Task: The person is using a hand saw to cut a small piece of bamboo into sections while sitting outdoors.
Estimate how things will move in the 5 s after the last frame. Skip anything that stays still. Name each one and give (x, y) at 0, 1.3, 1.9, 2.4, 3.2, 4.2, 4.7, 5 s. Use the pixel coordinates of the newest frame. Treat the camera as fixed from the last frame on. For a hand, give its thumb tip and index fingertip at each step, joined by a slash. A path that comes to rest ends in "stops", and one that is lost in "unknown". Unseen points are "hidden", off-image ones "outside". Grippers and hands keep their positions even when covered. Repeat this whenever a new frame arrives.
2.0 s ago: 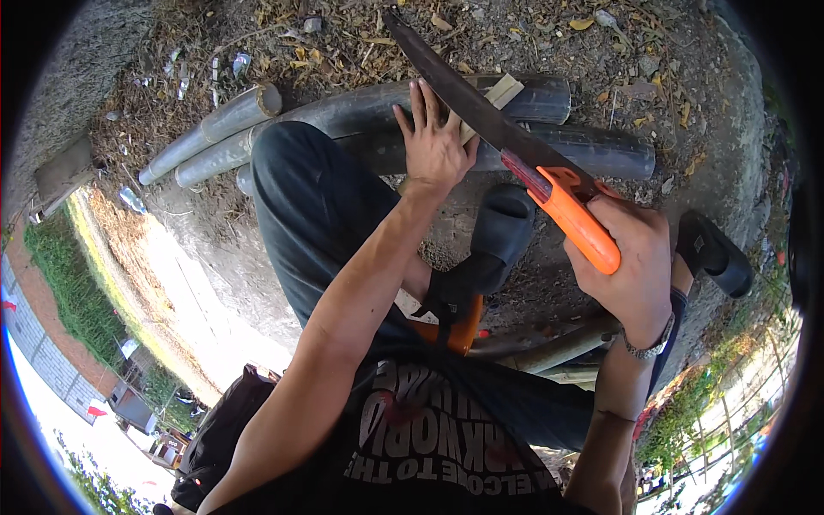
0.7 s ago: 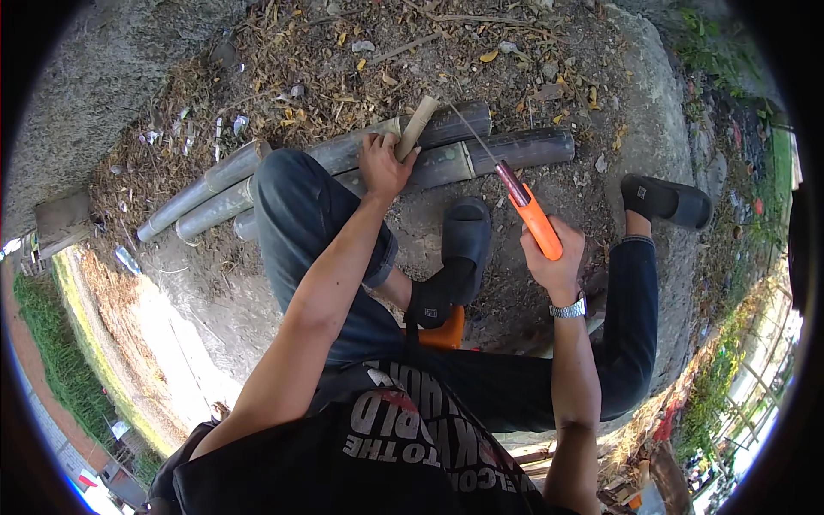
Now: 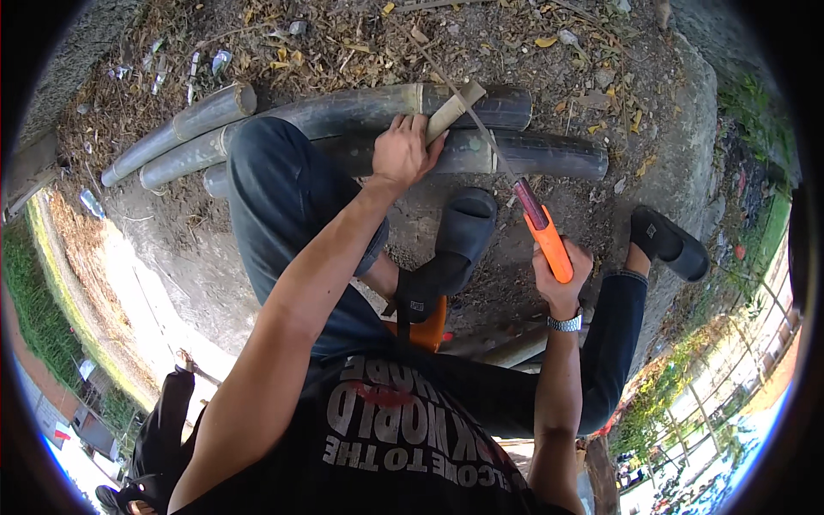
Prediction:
hand saw with orange handle: (511, 178) (520, 187) (509, 186) (506, 178) (509, 166) (494, 160) (497, 165) (504, 165)
left hand: (442, 132)/(422, 126) (443, 129)/(428, 91) stops
right hand: (537, 246)/(547, 253) (545, 244)/(551, 241) (544, 258)/(554, 259) (541, 251)/(551, 253) (534, 225)/(544, 229) (527, 222)/(542, 225) (529, 232)/(542, 233) (533, 232)/(544, 231)

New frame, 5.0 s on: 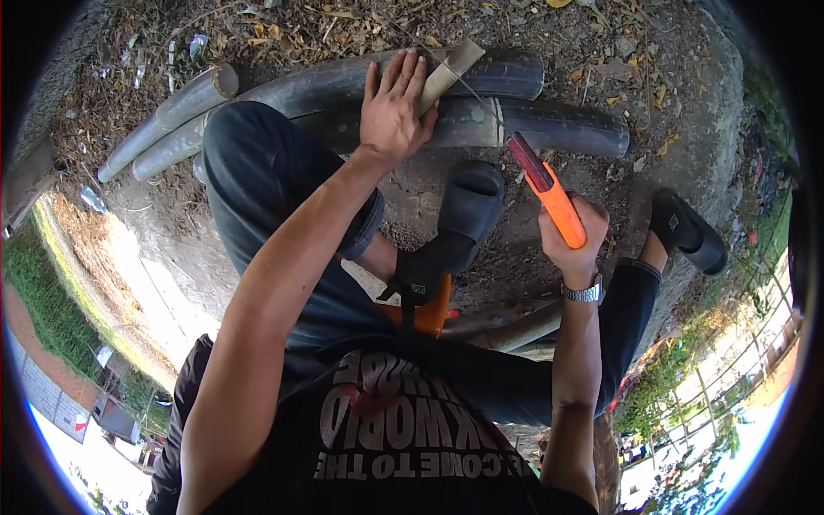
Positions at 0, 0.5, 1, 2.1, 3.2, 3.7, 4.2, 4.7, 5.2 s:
hand saw with orange handle: (514, 140) (526, 173) (527, 159) (554, 200) (482, 112) (537, 186) (549, 191) (470, 95) (621, 27)
pale split bamboo strip: (433, 91) (436, 90) (437, 90) (449, 89) (429, 95) (427, 88) (444, 89) (417, 84) (415, 83)
left hand: (433, 101)/(425, 55) (433, 99)/(424, 52) (436, 100)/(424, 51) (443, 98)/(433, 52) (429, 106)/(418, 59) (424, 99)/(419, 50) (437, 102)/(431, 52) (422, 92)/(407, 49) (423, 92)/(407, 48)
right hand: (544, 218)/(557, 218) (559, 252)/(559, 240) (560, 230)/(568, 229) (571, 257)/(573, 244) (534, 190)/(540, 181) (573, 257)/(577, 246) (562, 243)/(565, 233) (512, 185)/(532, 179) (695, 166)/(717, 133)

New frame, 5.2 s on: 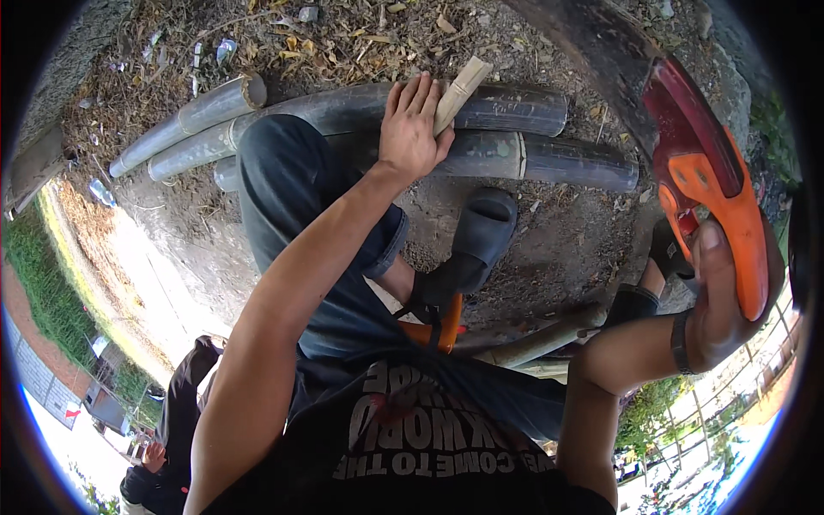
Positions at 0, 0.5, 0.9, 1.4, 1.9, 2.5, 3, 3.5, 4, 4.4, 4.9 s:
hand saw with orange handle: (650, 97) (568, 206) (528, 263) (526, 221) (551, 216) (559, 220) (483, 153) (483, 137) (467, 129) (470, 125) (475, 137)
pale split bamboo strip: (445, 112) (451, 105) (461, 114) (459, 117) (458, 119) (458, 112) (457, 119) (452, 120) (444, 130) (440, 127) (437, 132)
left hand: (452, 121)/(440, 77) (458, 116)/(449, 81) (465, 124)/(464, 85) (466, 122)/(457, 81) (459, 127)/(445, 82) (457, 124)/(445, 78) (453, 128)/(438, 82) (451, 134)/(436, 86) (443, 141)/(431, 91) (446, 137)/(436, 89) (439, 139)/(434, 90)
right hand: (695, 225)/(717, 197) (561, 287)/(564, 289) (515, 325)/(522, 332) (542, 288)/(553, 291) (575, 295)/(582, 302) (591, 312)/(602, 313) (525, 235)/(541, 234) (533, 215)/(549, 215) (527, 205)/(547, 204) (534, 210)/(552, 211) (533, 212)/(547, 208)

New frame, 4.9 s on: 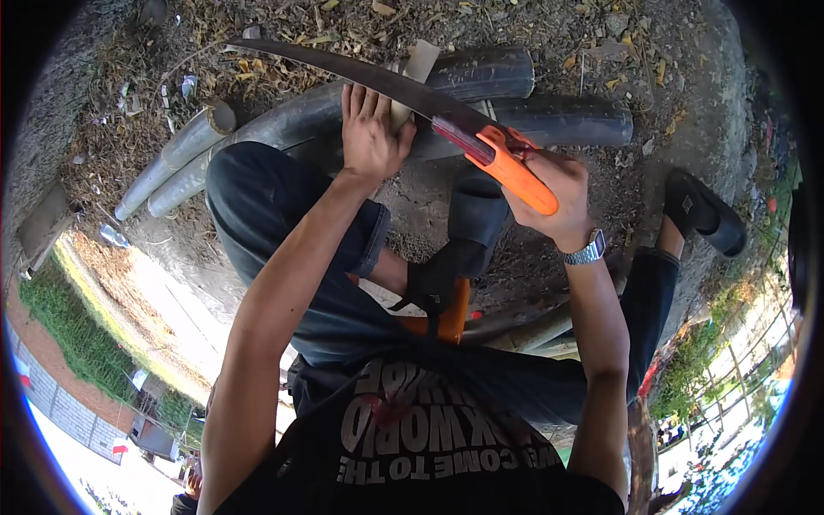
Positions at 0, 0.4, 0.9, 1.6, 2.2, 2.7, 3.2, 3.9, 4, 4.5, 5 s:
hand saw with orange handle: (435, 112) (413, 104) (481, 103) (452, 111) (548, 199) (525, 163) (434, 109) (496, 132) (614, 150) (617, 261) (588, 247)
pale split bamboo strip: (402, 113) (414, 65) (401, 103) (404, 105) (421, 96) (417, 90) (388, 97) (405, 90) (403, 85) (401, 93) (425, 74)
left hand: (406, 120)/(389, 70) (410, 120)/(396, 75) (411, 115)/(383, 65) (411, 116)/(383, 65) (417, 110)/(390, 59) (422, 112)/(400, 61) (405, 112)/(379, 61) (414, 98)/(389, 59) (414, 93)/(385, 55) (422, 99)/(400, 64) (440, 81)/(424, 55)
right hand: (517, 183)/(531, 177) (500, 176)/(515, 170) (543, 171)/(558, 166) (520, 193)/(537, 187) (584, 274)/(590, 266) (560, 240)/(559, 225) (520, 189)/(535, 185) (529, 240)/(553, 232) (590, 279)/(607, 280) (577, 317)/(576, 316) (555, 314)/(555, 312)

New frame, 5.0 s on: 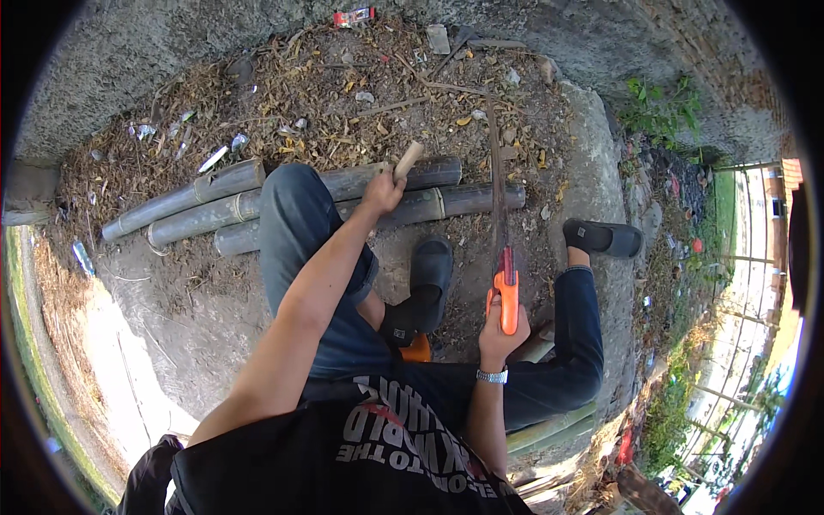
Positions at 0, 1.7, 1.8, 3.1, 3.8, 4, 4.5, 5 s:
hand saw with orange handle: (502, 238) (651, 256) (646, 250) (620, 209) (628, 206) (630, 203) (596, 243) (583, 271)
pale split bamboo strip: (398, 173) (546, 193) (550, 195) (540, 208) (522, 220) stops
left hand: (404, 181)/(396, 167) (587, 189)/(579, 167) (589, 191)/(582, 170) (560, 371)/(552, 380) (547, 225)/(539, 217) (549, 224)/(543, 215) (550, 216)/(542, 209) (553, 216)/(543, 211)
right hand: (498, 295)/(498, 297) (642, 295)/(647, 296) (639, 281)/(643, 283) (612, 222)/(618, 221) (613, 227)/(619, 226) (616, 224)/(621, 227) (602, 271)/(603, 275) (588, 310)/(591, 313)

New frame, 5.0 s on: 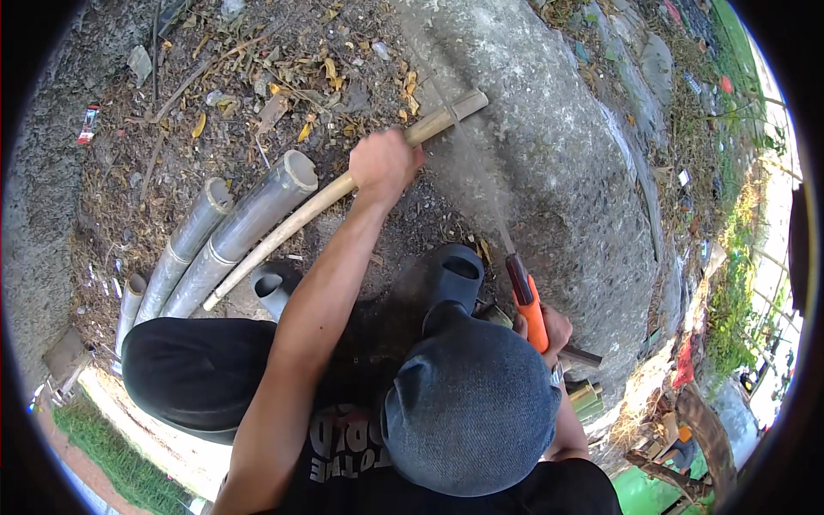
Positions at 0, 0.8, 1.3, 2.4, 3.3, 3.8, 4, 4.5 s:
hand saw with orange handle: (502, 232) (470, 183) (531, 192) (492, 200) (645, 211) (537, 181) (515, 181) (513, 186)
pale split bamboo strip: (337, 189) (317, 192) (339, 190) (316, 255) (320, 195) (329, 184) (334, 192) (337, 192)
left hand: (417, 146)/(398, 145) (386, 144)/(368, 141) (424, 142)/(404, 126) (372, 158)/(347, 156) (416, 119)/(386, 110) (415, 133)/(390, 127) (425, 148)/(391, 144) (426, 154)/(397, 145)
right hand: (516, 313)/(529, 314) (492, 255)/(509, 261) (546, 299)/(574, 289) (637, 225)/(615, 178) (668, 316)/(651, 310) (568, 297)/(563, 276) (548, 294)/(556, 283) (539, 288)/(567, 273)

